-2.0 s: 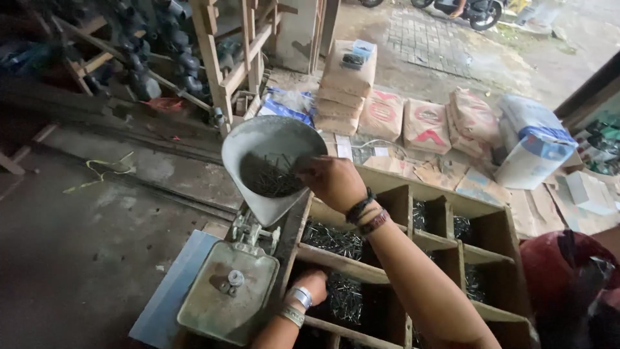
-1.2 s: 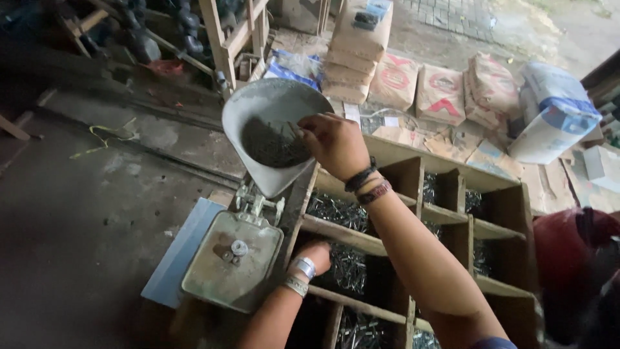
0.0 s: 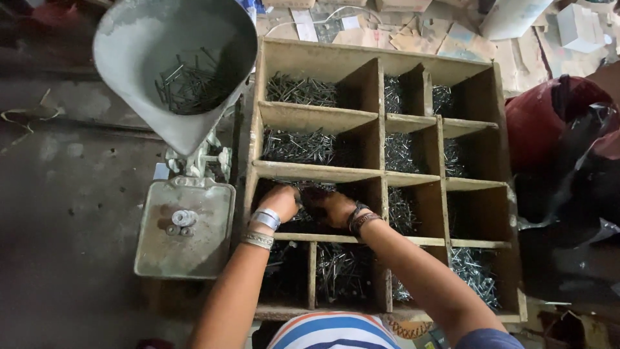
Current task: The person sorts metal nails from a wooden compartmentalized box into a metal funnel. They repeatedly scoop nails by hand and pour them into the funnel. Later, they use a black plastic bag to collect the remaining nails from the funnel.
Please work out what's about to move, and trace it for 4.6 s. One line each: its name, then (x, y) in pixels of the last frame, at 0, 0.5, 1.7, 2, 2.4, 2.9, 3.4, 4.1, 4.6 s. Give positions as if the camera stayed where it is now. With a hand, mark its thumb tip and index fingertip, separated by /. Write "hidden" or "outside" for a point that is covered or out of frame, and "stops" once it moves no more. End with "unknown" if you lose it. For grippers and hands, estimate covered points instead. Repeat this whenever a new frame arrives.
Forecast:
handful of metal nails: hidden (313, 207) (317, 198) (323, 198) (316, 185) (217, 63) (187, 63) hidden hidden
right hand: (319, 218)/(318, 208) (309, 220)/(312, 215) (315, 199)/(315, 197) (319, 197)/(318, 194) (314, 179)/(314, 180) (218, 67)/(225, 72) (182, 44)/(177, 46) (193, 62)/(170, 58) (325, 201)/(327, 192)

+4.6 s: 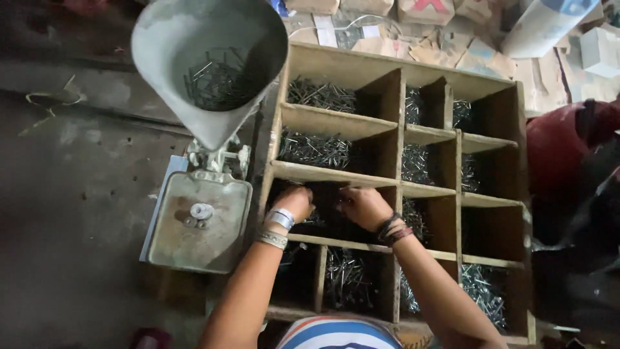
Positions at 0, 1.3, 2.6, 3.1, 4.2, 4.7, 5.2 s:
handful of metal nails: hidden (334, 201) (229, 62) (216, 60) hidden hidden hidden
right hand: (339, 204)/(341, 196) (335, 201)/(335, 202) (240, 60)/(230, 54) (220, 51)/(211, 45) (248, 92)/(248, 83) (337, 207)/(341, 201) (338, 205)/(341, 208)

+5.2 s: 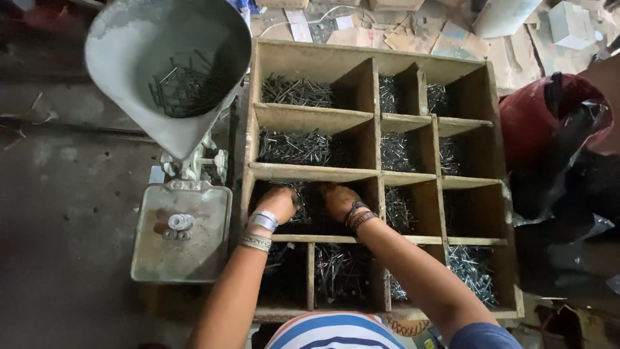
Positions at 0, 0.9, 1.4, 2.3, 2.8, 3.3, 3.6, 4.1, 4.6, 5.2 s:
handful of metal nails: hidden (317, 196) (305, 196) (181, 61) (172, 64) hidden hidden hidden hidden hidden
left hand: (292, 204)/(295, 204) (291, 202)/(296, 202) (297, 206)/(295, 195) (294, 200)/(294, 197) (297, 205)/(294, 203) (296, 201)/(294, 200) (297, 204)/(295, 195) (297, 206)/(295, 203) (282, 210)/(279, 210) (282, 213)/(281, 217)
right hand: (324, 200)/(328, 203) (319, 199)/(315, 199) (306, 202)/(307, 197) (185, 50)/(179, 44) (172, 48)/(159, 36) (172, 49)/(137, 27) (263, 135)/(271, 143) (345, 200)/(348, 205) (341, 193)/(345, 195) (335, 203)/(339, 208)

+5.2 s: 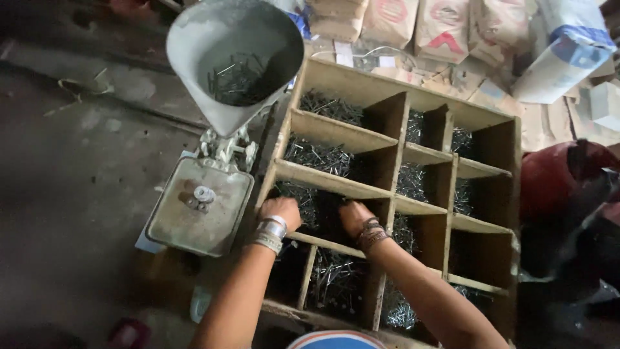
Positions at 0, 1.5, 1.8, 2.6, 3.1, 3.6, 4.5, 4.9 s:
handful of metal nails: (343, 204) (250, 58) (245, 57) hidden hidden hidden hidden hidden
handful of metal nails: hidden hidden hidden hidden hidden hidden (312, 217) (318, 190)
right hand: (345, 218)/(347, 224) (251, 46)/(248, 44) (246, 44)/(240, 44) (307, 172)/(303, 171) (317, 221)/(316, 207) (312, 230)/(312, 211) (309, 224)/(307, 219) (323, 188)/(318, 183)

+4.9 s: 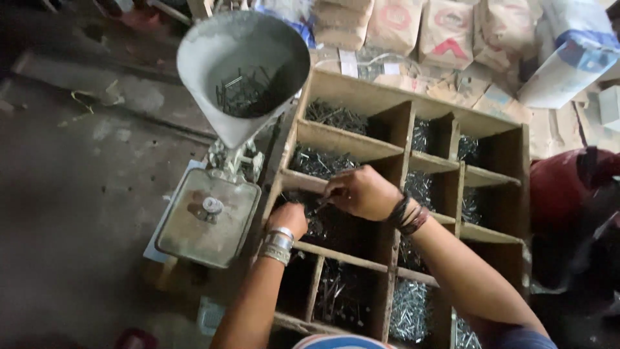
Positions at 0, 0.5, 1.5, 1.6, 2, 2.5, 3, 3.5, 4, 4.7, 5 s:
handful of metal nails: (324, 201) (268, 68) (261, 41) (261, 42) hidden hidden hidden hidden hidden hidden hidden
handful of metal nails: hidden hidden hidden hidden hidden hidden (334, 221) (325, 213) (269, 96) hidden hidden
right hand: (329, 199)/(324, 194) (273, 64)/(270, 56) (265, 32)/(253, 31) (262, 34)/(254, 31) (292, 78)/(279, 81) (332, 229)/(332, 221) (338, 234)/(340, 238) (325, 215)/(325, 212) (276, 101)/(278, 102) (269, 95)/(263, 90) (314, 195)/(319, 199)

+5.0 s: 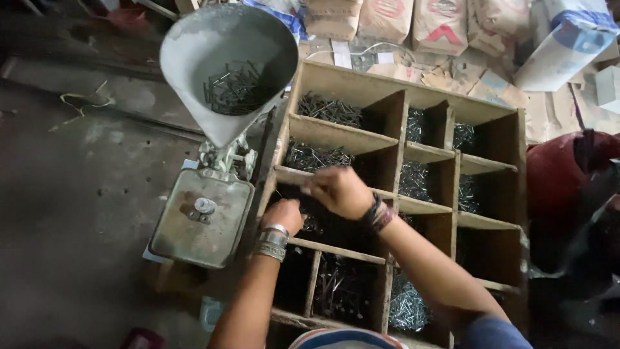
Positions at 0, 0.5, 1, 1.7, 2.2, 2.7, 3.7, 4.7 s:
handful of metal nails: hidden hidden (341, 210) (257, 66) (228, 62) (230, 59) hidden hidden
right hand: (308, 189)/(313, 193) (339, 226)/(342, 231) (341, 221)/(341, 222) (265, 45)/(266, 59) (229, 44)/(228, 52) (228, 33)/(228, 48) (263, 68)/(249, 63) (339, 227)/(342, 232)

